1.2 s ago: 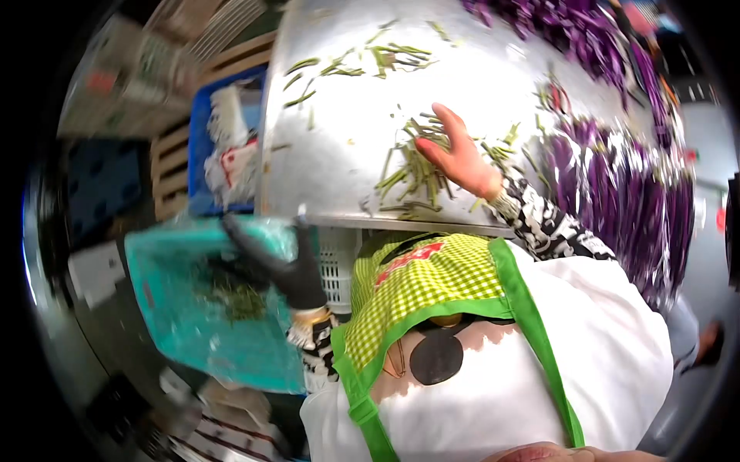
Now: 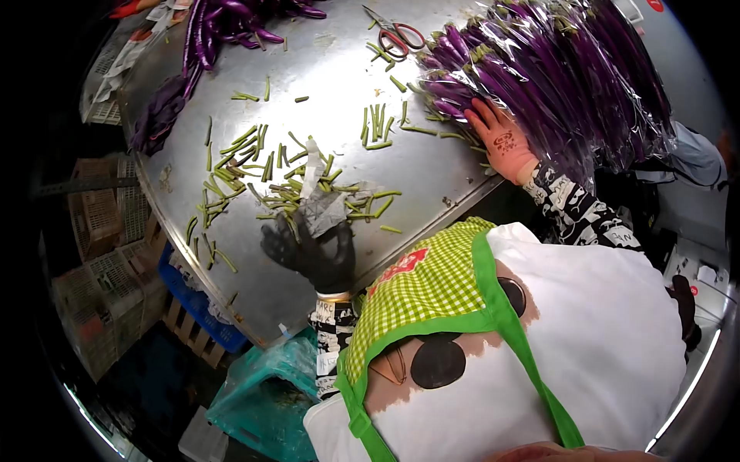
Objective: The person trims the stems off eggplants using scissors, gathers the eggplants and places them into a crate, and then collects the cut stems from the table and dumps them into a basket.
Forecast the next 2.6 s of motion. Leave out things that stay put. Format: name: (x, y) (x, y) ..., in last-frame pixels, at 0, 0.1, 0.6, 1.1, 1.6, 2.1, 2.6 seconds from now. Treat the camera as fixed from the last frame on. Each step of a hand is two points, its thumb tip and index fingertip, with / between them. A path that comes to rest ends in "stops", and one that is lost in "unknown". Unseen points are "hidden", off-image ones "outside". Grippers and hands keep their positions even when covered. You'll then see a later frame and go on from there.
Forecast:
plastic-wrapped eggplant bundle: (486, 98) (484, 95) (486, 84) (481, 79) (483, 97) (475, 83) (476, 65)
pile of cut green stems: (303, 196) (302, 200) (299, 187) (299, 187) (299, 161) (281, 153) (260, 153)
left hand: (342, 222)/(298, 209) (372, 203)/(351, 180) (499, 164)/(494, 147) (492, 145)/(495, 129) (388, 128)/(385, 94) (451, 81)/(448, 63) (328, 110)/(312, 91)
right hand: (494, 138)/(468, 112) (499, 128)/(475, 102) (507, 120)/(482, 92) (510, 116)/(488, 85) (512, 115)/(492, 78) (509, 115)/(490, 83) (422, 78)/(423, 41)

